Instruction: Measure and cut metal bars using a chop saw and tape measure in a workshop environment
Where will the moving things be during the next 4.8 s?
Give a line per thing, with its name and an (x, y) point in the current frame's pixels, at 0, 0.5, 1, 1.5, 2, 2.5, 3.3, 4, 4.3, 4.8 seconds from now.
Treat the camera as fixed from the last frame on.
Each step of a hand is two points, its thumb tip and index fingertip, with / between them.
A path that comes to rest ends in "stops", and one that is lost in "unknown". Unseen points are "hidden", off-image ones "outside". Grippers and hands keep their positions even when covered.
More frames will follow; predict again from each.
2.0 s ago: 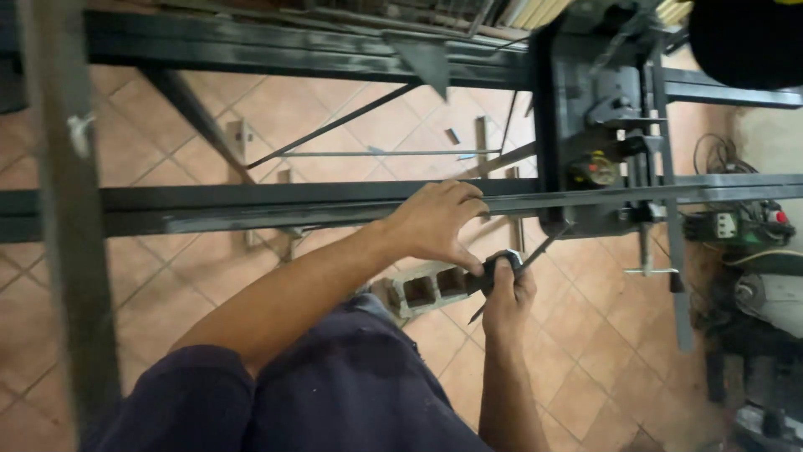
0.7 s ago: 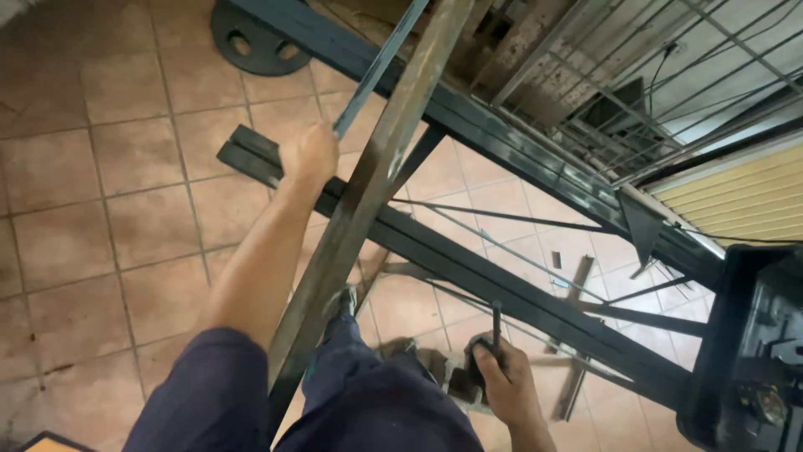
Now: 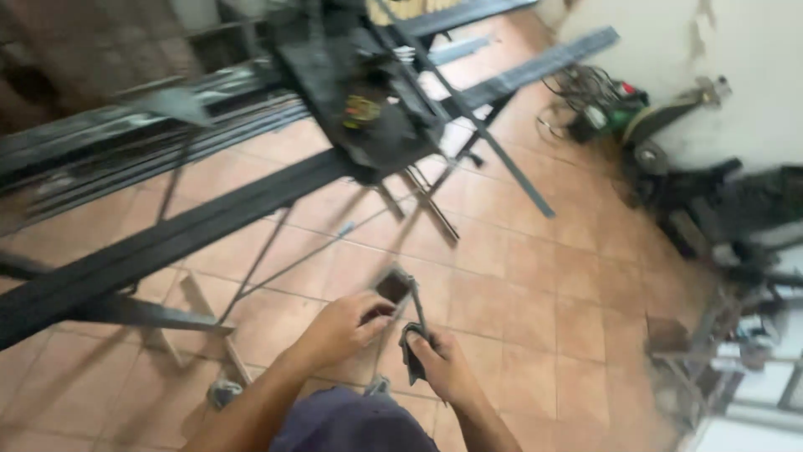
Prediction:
long steel angle bar: (467, 110) (467, 110) (486, 97) (634, 116) (429, 275) (125, 281) (150, 261) (131, 307) stops
thin pointed metal scriber rod: (423, 326) (610, 344) (667, 246) (684, 200) (560, 224) (286, 217) (333, 211) (331, 223) (413, 121) (376, 126)
short metal profile template: (412, 353) (590, 359) (653, 265) (667, 218) (548, 244) (284, 221) (326, 227) (276, 213) (286, 194) (291, 199)
left hand: (387, 318)/(395, 307) (509, 172)/(510, 180) (509, 101)/(509, 120) (549, 238)/(535, 236) (364, 352)/(349, 348) (62, 310)/(37, 315) (212, 213)/(189, 223) (279, 211)/(286, 224) (294, 201)/(297, 205) (292, 196)/(311, 204)
right hand: (412, 330)/(409, 347) (597, 336)/(578, 344) (653, 246)/(638, 255) (675, 198)/(643, 193) (544, 214)/(540, 235) (278, 189)/(272, 200) (317, 214)/(325, 223) (310, 200)/(313, 198) (412, 105)/(398, 135) (334, 122)/(331, 148)

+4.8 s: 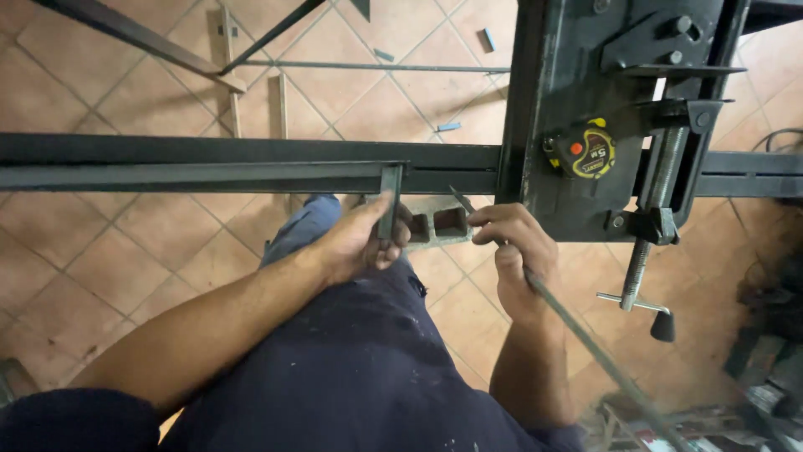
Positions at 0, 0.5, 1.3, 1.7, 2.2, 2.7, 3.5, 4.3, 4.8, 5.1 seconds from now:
long steel angle bar: (163, 177) (163, 177) (163, 177) (163, 177) (163, 177) (163, 177) (163, 177) (130, 165) (270, 160) (412, 164)
thin pointed metal scriber rod: (558, 308) (530, 273) (487, 294) (433, 284) (417, 289) (427, 304) (483, 324) (378, 249) (320, 312) (403, 298)
short metal profile template: (389, 198) (400, 188) (399, 186) (401, 189) (403, 191) (402, 189) (400, 186) (364, 275) (317, 331) (384, 324)
left hand: (394, 198)/(408, 218) (426, 207)/(422, 218) (426, 206)/(423, 220) (423, 202)/(420, 212) (422, 215)/(419, 224) (427, 215)/(423, 224) (424, 212)/(418, 219) (124, 182)/(85, 149) (248, 215)/(234, 188) (431, 202)/(424, 177)
right hand: (509, 247)/(476, 242) (527, 253)/(478, 256) (448, 300)/(460, 300) (398, 277)/(410, 268) (376, 260)/(390, 264) (394, 279)/(399, 286) (461, 299)/(435, 295) (365, 273)/(358, 278) (312, 330)/(329, 335) (374, 317)/(388, 320)

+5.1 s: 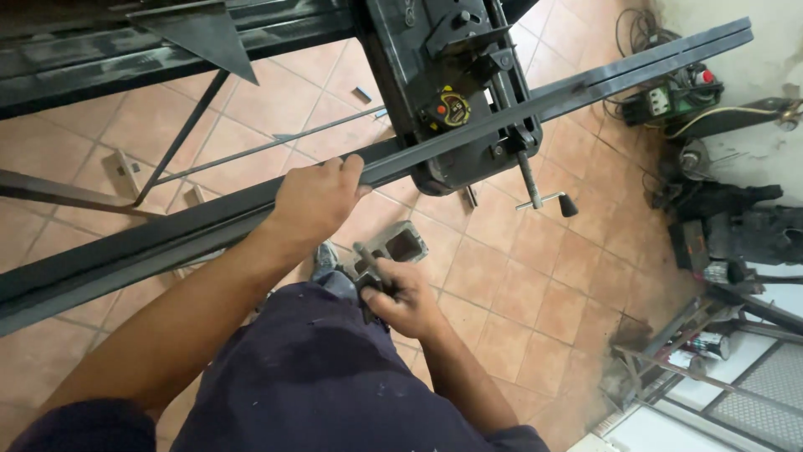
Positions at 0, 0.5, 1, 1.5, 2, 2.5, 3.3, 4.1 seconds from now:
long steel angle bar: (339, 182) (369, 170) (325, 188) stops
thin pointed metal scriber rod: (375, 266) (327, 206) outside outside outside outside outside outside
short metal profile template: (370, 294) (329, 226) (94, 348) outside outside outside outside outside
left hand: (363, 191)/(349, 174) (325, 203)/(312, 184) (153, 321)/(174, 312) (44, 336)/(80, 345) (41, 331)/(63, 330) (50, 328)/(75, 339) (33, 332)/(69, 341) (13, 338)/(53, 349)
right hand: (359, 291)/(372, 290) (351, 200)/(353, 205) (177, 241)/(167, 259) (62, 333)/(131, 344) outside/(47, 376) outside/(7, 366) outside outside

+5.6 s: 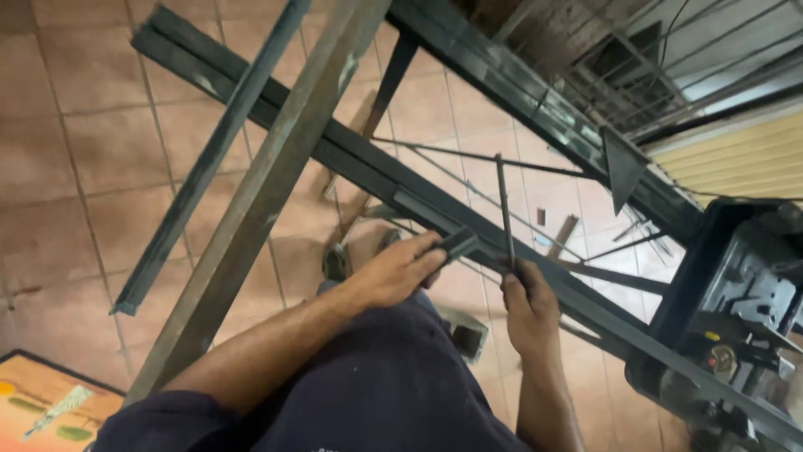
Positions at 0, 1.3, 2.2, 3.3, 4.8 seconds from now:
long steel angle bar: (596, 314) (596, 314) (524, 262) (572, 273) (603, 235)
thin pointed metal scriber rod: (508, 232) (576, 81) (439, 153) hidden hidden
short metal profile template: (452, 246) outside (440, 15) stops
black and yellow tape measure: (716, 359) (716, 359) (716, 359) (716, 359) (590, 129)
left hand: (442, 250)/(441, 264) (448, 10)/(449, 10) (414, 310)/(418, 304) (579, 281)/(598, 286) (591, 151)/(601, 112)
right hand: (511, 273)/(507, 272) (533, 99)/(539, 84) (502, 309)/(506, 297) outside (559, 431)/(565, 447)

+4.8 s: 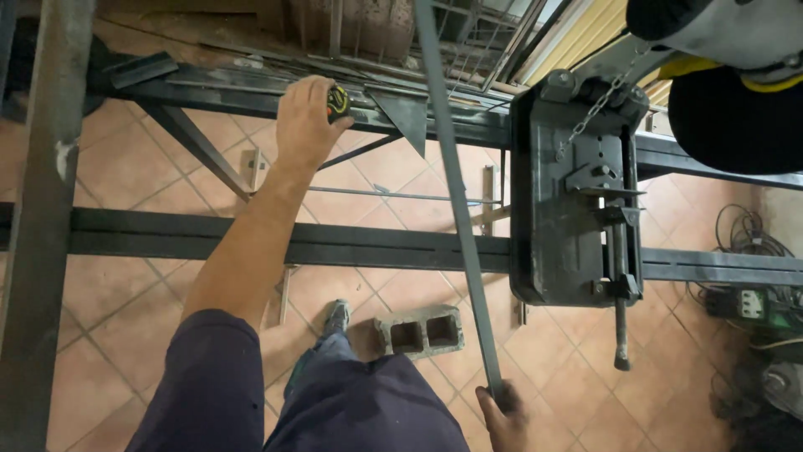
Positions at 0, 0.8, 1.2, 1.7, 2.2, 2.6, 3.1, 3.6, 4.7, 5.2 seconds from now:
long steel angle bar: (454, 182) (417, 189) (491, 245) (549, 405) (503, 297) (481, 242) (527, 177) outside (759, 45) (541, 199)
black and yellow tape measure: (335, 102) (313, 189) (303, 229) stops
left hand: (352, 120)/(330, 83) (363, 263)/(356, 212) (529, 302)/(536, 310) outside/(599, 442) (590, 317)/(537, 313) (601, 254)/(551, 262) (690, 181)/(628, 163) outside outside (707, 192)/(631, 201)
right hand: (481, 388)/(491, 402) (479, 389)/(488, 394) (511, 430)/(523, 399) outside (677, 428)/(675, 418) outside outside outside outside outside

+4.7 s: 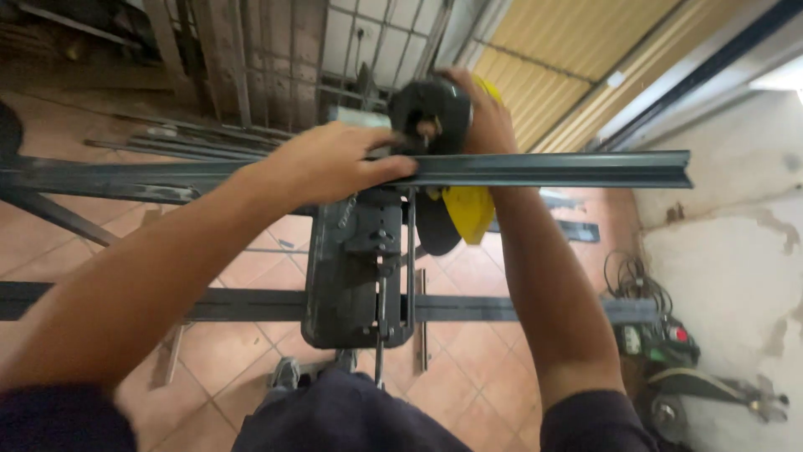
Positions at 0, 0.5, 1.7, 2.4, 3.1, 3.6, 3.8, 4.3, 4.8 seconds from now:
long steel angle bar: (314, 173) (224, 270) (264, 239) (260, 235) (259, 233) (259, 233) (263, 250) (246, 258) (230, 193)
left hand: (411, 169)/(397, 139) (305, 266)/(273, 272) (319, 242)/(297, 255) (321, 238)/(297, 251) (321, 238)/(299, 249) (321, 239)/(295, 253) (320, 253)/(299, 266) (355, 298)/(325, 300) (126, 132)/(171, 110)
right hand: (430, 114)/(440, 81) (495, 121)/(502, 114) (403, 254)/(382, 257) (404, 252)/(384, 255) (406, 251)/(383, 254) (405, 251)/(388, 257) (406, 265)/(388, 267) (366, 356)/(383, 312) (320, 332)/(342, 305)

